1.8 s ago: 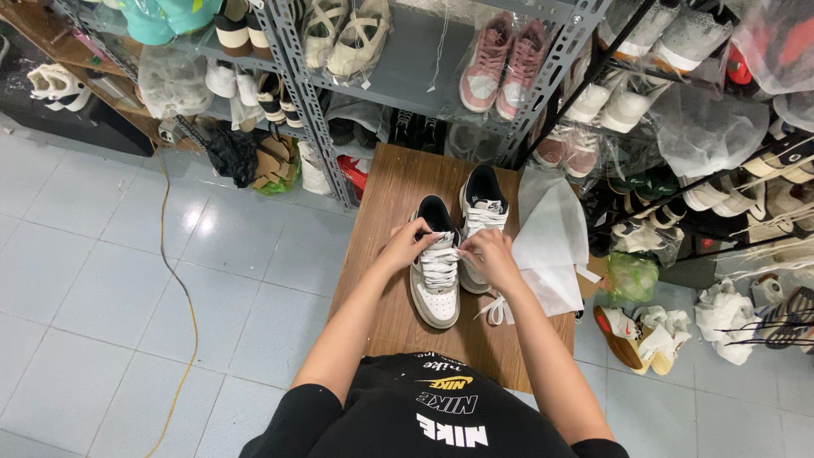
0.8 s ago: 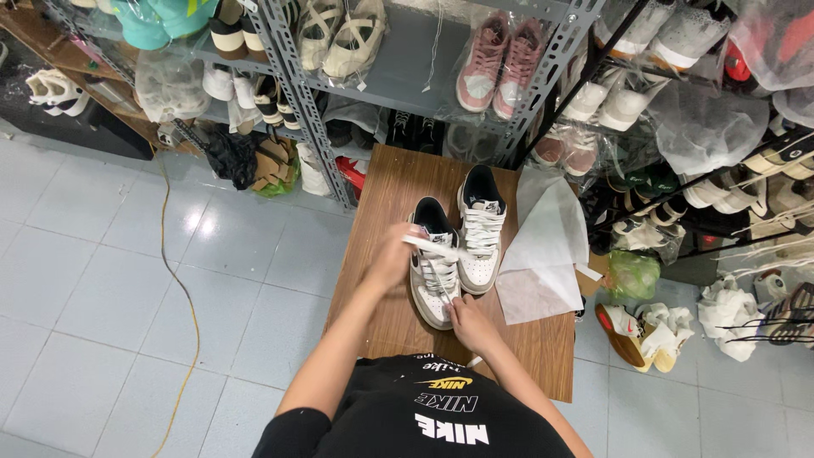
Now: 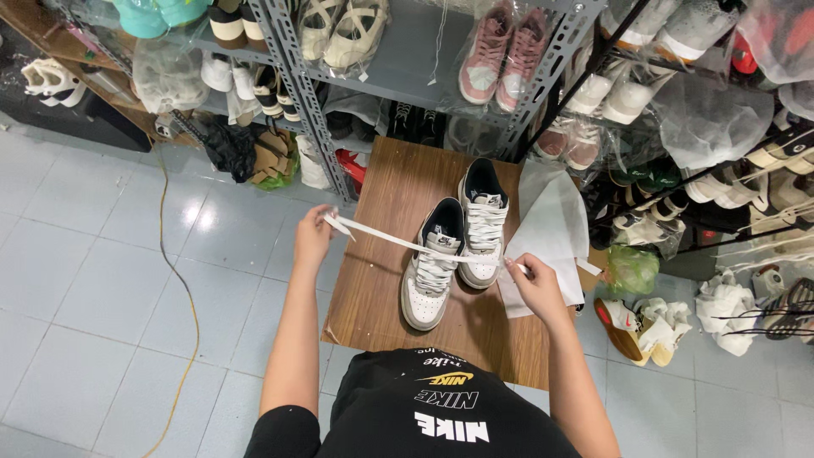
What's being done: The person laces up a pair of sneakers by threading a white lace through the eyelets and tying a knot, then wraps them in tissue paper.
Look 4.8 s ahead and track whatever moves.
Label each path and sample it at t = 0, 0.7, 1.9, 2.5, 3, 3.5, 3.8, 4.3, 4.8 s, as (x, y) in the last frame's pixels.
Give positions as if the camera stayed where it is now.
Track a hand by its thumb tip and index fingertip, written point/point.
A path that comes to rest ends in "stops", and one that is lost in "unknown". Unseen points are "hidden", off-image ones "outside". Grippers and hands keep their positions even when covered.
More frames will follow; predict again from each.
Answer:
white shoelace: (432, 254) (448, 264) (443, 275) (443, 279) (443, 276) (441, 271) (431, 255) (421, 253) (437, 263)
left hand: (331, 216)/(331, 207) (468, 276)/(470, 277) (445, 263)/(449, 256) (447, 260)/(448, 262) (451, 263)/(448, 259) (446, 257)/(442, 257) (382, 219)/(385, 218) (337, 228)/(338, 226) (410, 258)/(405, 229)
right hand: (508, 263)/(514, 275) (516, 273)/(507, 269) (468, 263)/(473, 260) (461, 268)/(470, 267) (462, 262)/(459, 248) (468, 263)/(460, 249) (468, 261)/(464, 248) (456, 262)/(461, 245) (478, 283)/(476, 292)

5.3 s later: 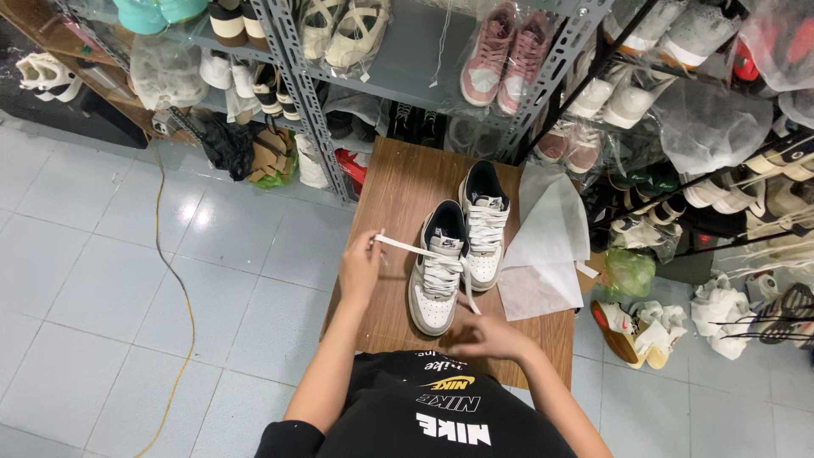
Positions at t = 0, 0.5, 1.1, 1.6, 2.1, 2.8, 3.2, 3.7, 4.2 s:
white shoelace: (436, 261) (427, 260) (435, 266) (438, 268) (434, 270) (432, 278) stops
left hand: (377, 240)/(377, 230) (355, 241)/(356, 226) (393, 256)/(396, 246) (400, 263)/(406, 253) (416, 266)/(417, 252) (415, 258)/(407, 259) (415, 259)/(405, 260) (419, 263)/(409, 260) (419, 252)/(416, 242)
right hand: (452, 353)/(457, 343) (437, 264)/(439, 258) (459, 273)/(455, 271) (468, 278)/(463, 276) (433, 295)/(428, 290) (401, 323)/(398, 307) (399, 325)/(396, 311) (427, 272)/(427, 267) (436, 259)/(435, 253)

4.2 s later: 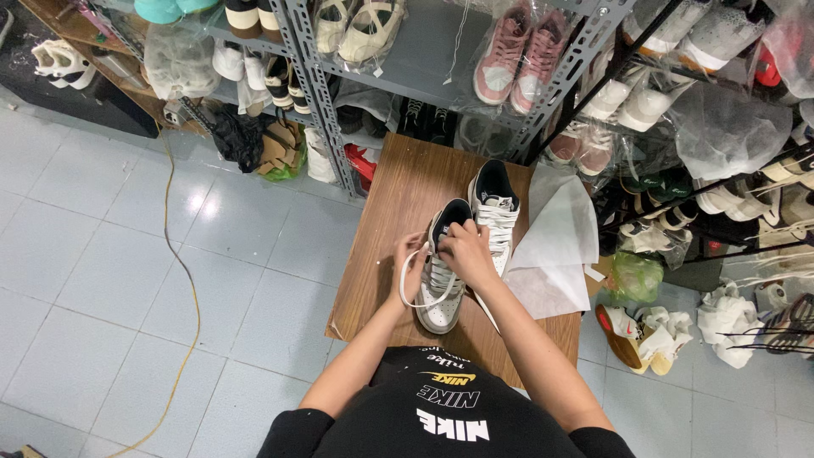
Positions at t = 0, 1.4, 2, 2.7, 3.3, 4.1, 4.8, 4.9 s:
white shoelace: (432, 276) (468, 261) (458, 270) (462, 260) (461, 263) (455, 264) (449, 270) (448, 270)
left hand: (426, 249)/(423, 238) (441, 251)/(442, 240) (454, 247)/(449, 249) (423, 239)/(429, 228) (471, 267)/(471, 266) (464, 241)/(465, 236) (461, 253)/(461, 247) (462, 252)/(461, 248)
right hand: (443, 256)/(442, 250) (601, 273)/(598, 278) (511, 328)/(509, 330) (535, 274)/(536, 267) (517, 259)/(512, 249) (479, 263)/(486, 253) (472, 252)/(475, 242) (473, 254)/(473, 244)

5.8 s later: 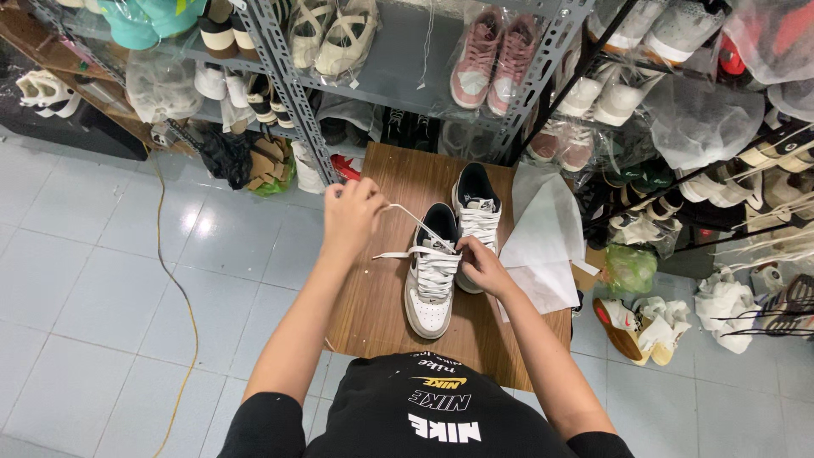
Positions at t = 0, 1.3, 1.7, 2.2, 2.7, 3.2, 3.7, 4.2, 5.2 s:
white shoelace: (431, 254) (424, 261) (420, 271) (423, 272) stops
left hand: (390, 210)/(384, 209) (381, 250)/(379, 237) (394, 261)/(395, 247) (400, 255)/(400, 248) (404, 256)/(403, 251) (407, 253)/(405, 252) (409, 254)/(408, 253) (416, 253)/(414, 243) (416, 249)/(420, 243)
right hand: (464, 264)/(460, 249) (434, 267)/(433, 245) (427, 293)/(431, 283) (421, 304)/(424, 288) (417, 306)/(423, 296) (415, 302)/(421, 299) (431, 257)/(426, 245) (431, 259)/(427, 250) (432, 250)/(434, 246)

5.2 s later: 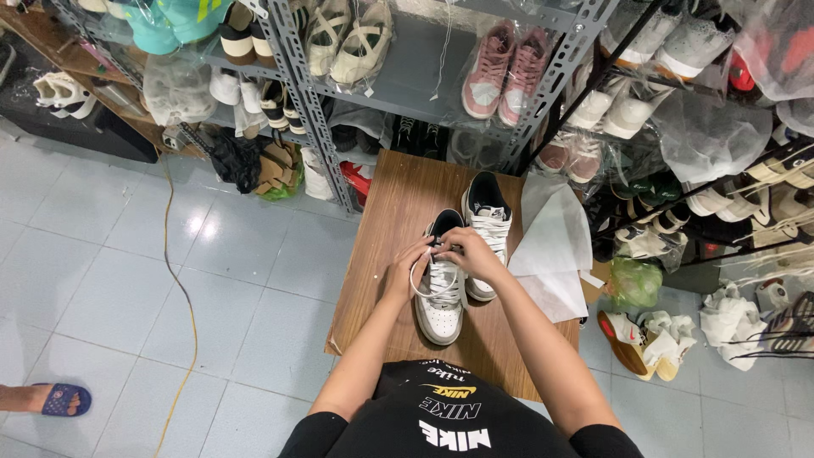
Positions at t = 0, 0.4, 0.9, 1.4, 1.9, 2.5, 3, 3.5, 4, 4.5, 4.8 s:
white shoelace: (439, 277) (451, 258) (440, 272) (441, 281) (447, 284) (454, 275) (454, 289) (444, 287) (450, 276) stops
left hand: (427, 255)/(431, 249) (432, 270)/(432, 251) (438, 248)/(431, 251) (437, 245)/(427, 248) (438, 249)/(438, 249) (458, 257)/(454, 257) (451, 277)/(454, 270) (444, 271)/(431, 241) (436, 265)/(438, 240) (435, 267)/(437, 245) (438, 259)/(433, 248)
right hand: (442, 257)/(444, 252) (510, 205)/(509, 208) (450, 222)/(450, 221) (448, 259)/(450, 259) (449, 256)/(449, 254) (471, 266)/(469, 276) (450, 227)/(451, 241) (437, 254)/(436, 252) (453, 255)/(452, 251) (456, 263)/(461, 245) (486, 233)/(489, 221)

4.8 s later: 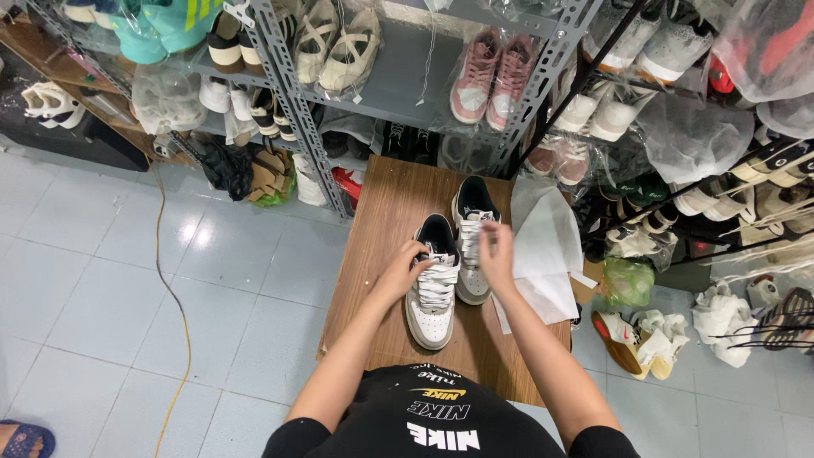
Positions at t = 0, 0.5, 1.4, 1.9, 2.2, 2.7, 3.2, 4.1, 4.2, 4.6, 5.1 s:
white and grey sneaker: (432, 284) (423, 251) (427, 249) (431, 252) (450, 278) (450, 292) (466, 281) (496, 298) (496, 298) (496, 298) hidden
white and grey sneaker: (473, 238) (474, 243) (464, 268) (466, 288) (460, 325) (477, 344) stops
white tissue paper wrap: (543, 253) (543, 253) (543, 253) (543, 253) (543, 253) (543, 253) (517, 234) (537, 204) (527, 207) (501, 275) (583, 261)
left hand: (430, 261)/(426, 251) (419, 220)/(414, 212) (429, 293)/(393, 259) (413, 293)/(399, 247) (421, 311)/(411, 266) (406, 306)/(410, 271) (421, 296)/(408, 265) (447, 200)/(442, 199) (474, 223)/(465, 219) (514, 265)/(507, 264) (606, 272)/(589, 263)
right hand: (478, 235)/(481, 223) (469, 224)/(478, 215) (487, 234)/(462, 214) (472, 252)/(463, 248) (485, 304)/(478, 288) (527, 284)/(530, 272) (511, 255)/(521, 257) (569, 223)/(586, 205) (530, 251)/(540, 234) (516, 281)/(513, 274) (527, 294)/(527, 273)

